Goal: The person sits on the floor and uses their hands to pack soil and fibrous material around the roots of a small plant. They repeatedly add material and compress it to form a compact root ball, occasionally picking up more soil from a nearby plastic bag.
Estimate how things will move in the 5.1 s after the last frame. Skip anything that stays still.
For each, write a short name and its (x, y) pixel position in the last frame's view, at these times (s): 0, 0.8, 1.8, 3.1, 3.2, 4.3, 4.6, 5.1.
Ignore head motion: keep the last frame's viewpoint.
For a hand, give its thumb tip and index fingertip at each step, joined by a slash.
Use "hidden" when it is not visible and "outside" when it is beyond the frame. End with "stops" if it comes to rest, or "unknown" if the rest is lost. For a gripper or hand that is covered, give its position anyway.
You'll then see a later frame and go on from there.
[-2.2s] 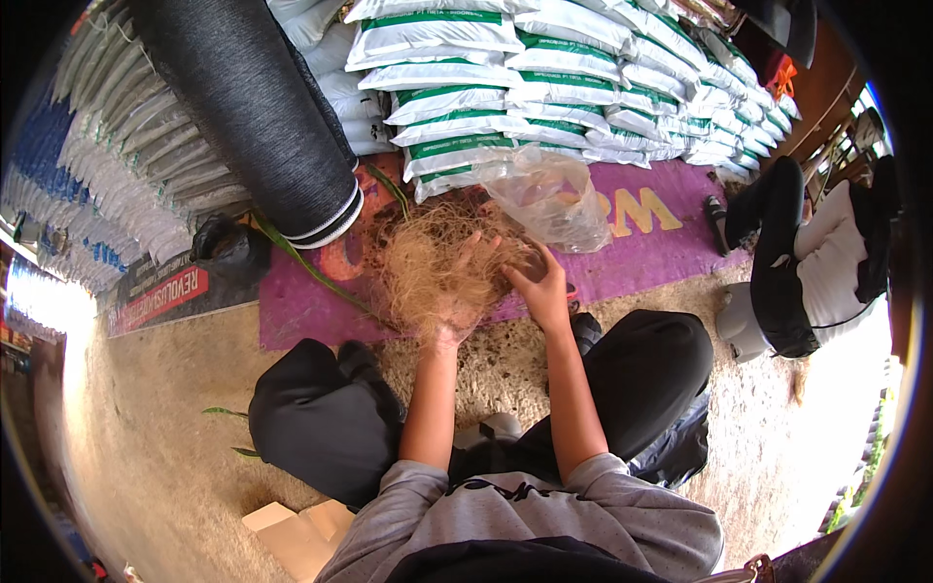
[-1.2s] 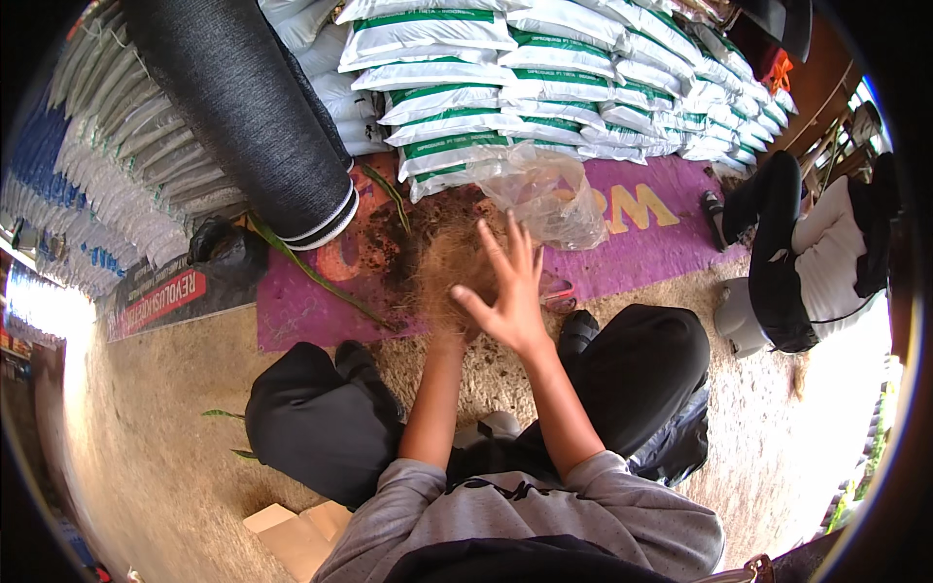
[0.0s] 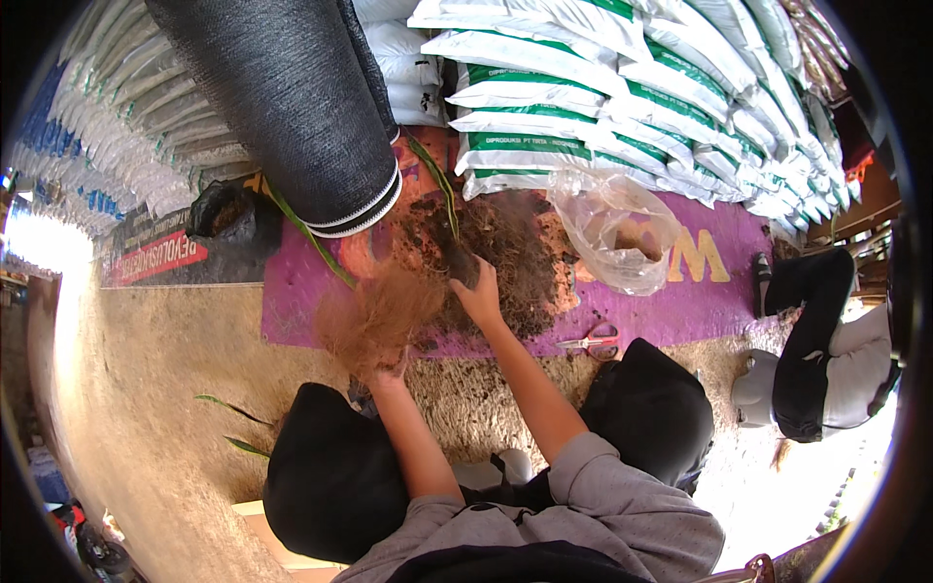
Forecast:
clump of brown coconut fiber: (379, 316) (373, 313) (367, 324) (467, 376) (467, 377) (466, 348) (483, 382) (517, 374)
snake plant with soil root ball: (458, 248) (460, 240) (527, 252) (630, 435) (627, 432) (556, 387) (555, 408) (537, 409)
left hand: (343, 334)/(370, 298) (327, 328)/(344, 294) (321, 332)/(350, 286) (485, 368)/(523, 320) (487, 367)/(524, 319) (461, 334)/(498, 293) (459, 366)/(503, 315) (452, 340)/(506, 309)
right hand: (452, 280)/(476, 254) (446, 288)/(457, 246) (531, 268)/(526, 216) (587, 389)/(590, 300) (582, 388)/(588, 299) (523, 398)/(563, 320) (489, 439)/(513, 376) (568, 371)/(597, 329)

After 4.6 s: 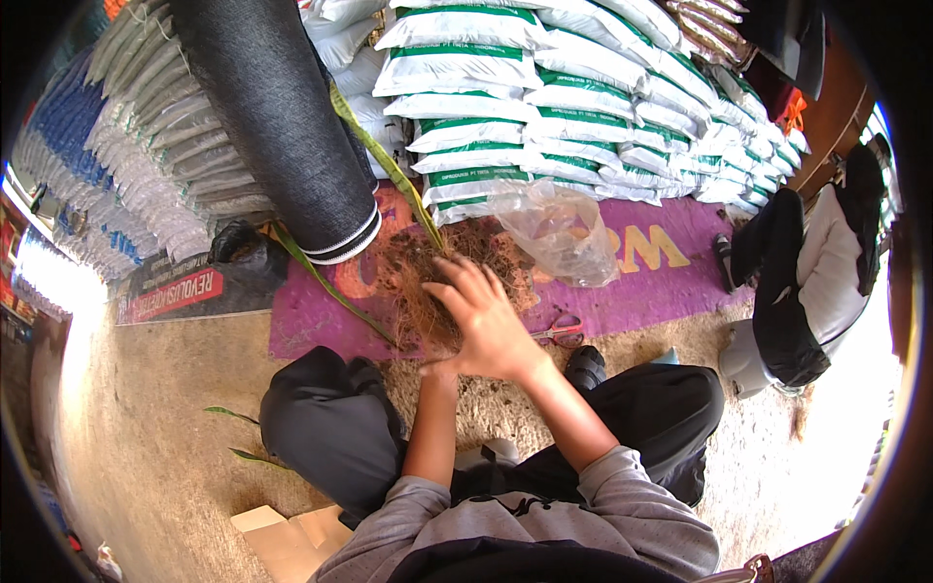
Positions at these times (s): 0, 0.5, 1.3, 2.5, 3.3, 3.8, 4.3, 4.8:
clump of brown coconut fiber: (426, 303) (454, 303) (467, 296) (472, 288) (454, 285) (487, 282) (502, 281) (481, 278)
snake plant with soil root ball: (443, 258) (439, 266) (437, 263) (451, 255) (442, 256) (490, 238) (516, 240) (485, 239)
left hand: (411, 300)/(439, 263) (408, 291)/(447, 269) (430, 293)/(454, 286) (462, 288)/(446, 279) (423, 288)/(449, 273) (450, 284)/(458, 263) (457, 286)/(435, 262) (461, 289)/(446, 266)
right hand: (434, 347)/(436, 279) (482, 281)/(494, 245) (486, 283)/(494, 270) (503, 264)/(516, 236) (455, 306)/(462, 262) (505, 282)/(510, 247) (533, 268)/(526, 249) (488, 287)/(507, 247)

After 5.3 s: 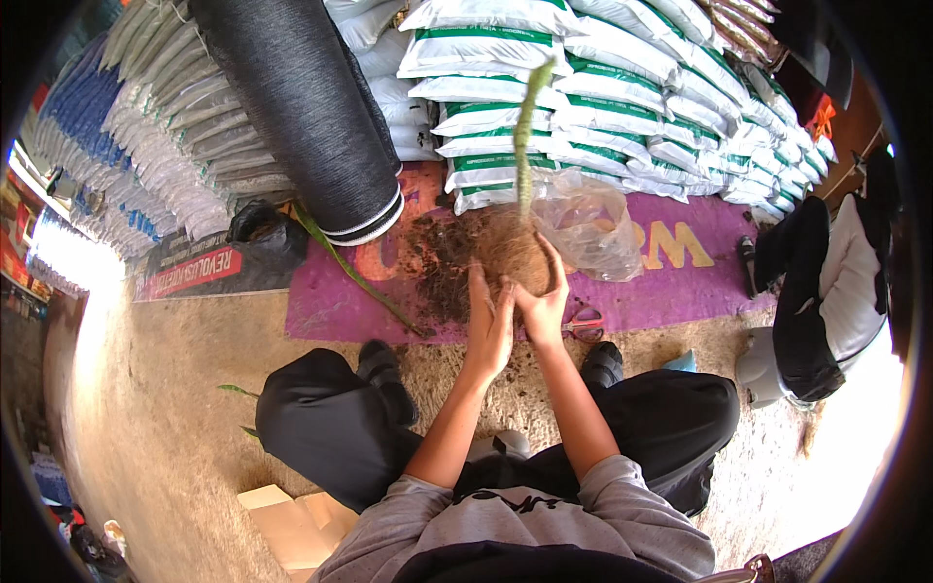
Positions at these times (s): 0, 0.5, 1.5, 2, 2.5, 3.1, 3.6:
clump of brown coconut fiber: (513, 259) (461, 286) (469, 295) (497, 287) (453, 297) (435, 301) (404, 304)
snake plant with soil root ball: (522, 229) (452, 253) (444, 258) (475, 241) (441, 258) (413, 262) (383, 271)
left hand: (502, 282)/(472, 257) (414, 286)/(444, 269) (436, 286)/(457, 270) (440, 273)/(468, 261) (405, 294)/(440, 265) (396, 294)/(415, 274) (368, 301)/(382, 279)
right hand: (506, 279)/(538, 235) (457, 315)/(480, 254) (493, 294)/(485, 250) (510, 282)/(514, 246) (451, 316)/(471, 257) (579, 248)/(584, 225) (587, 242)/(585, 230)

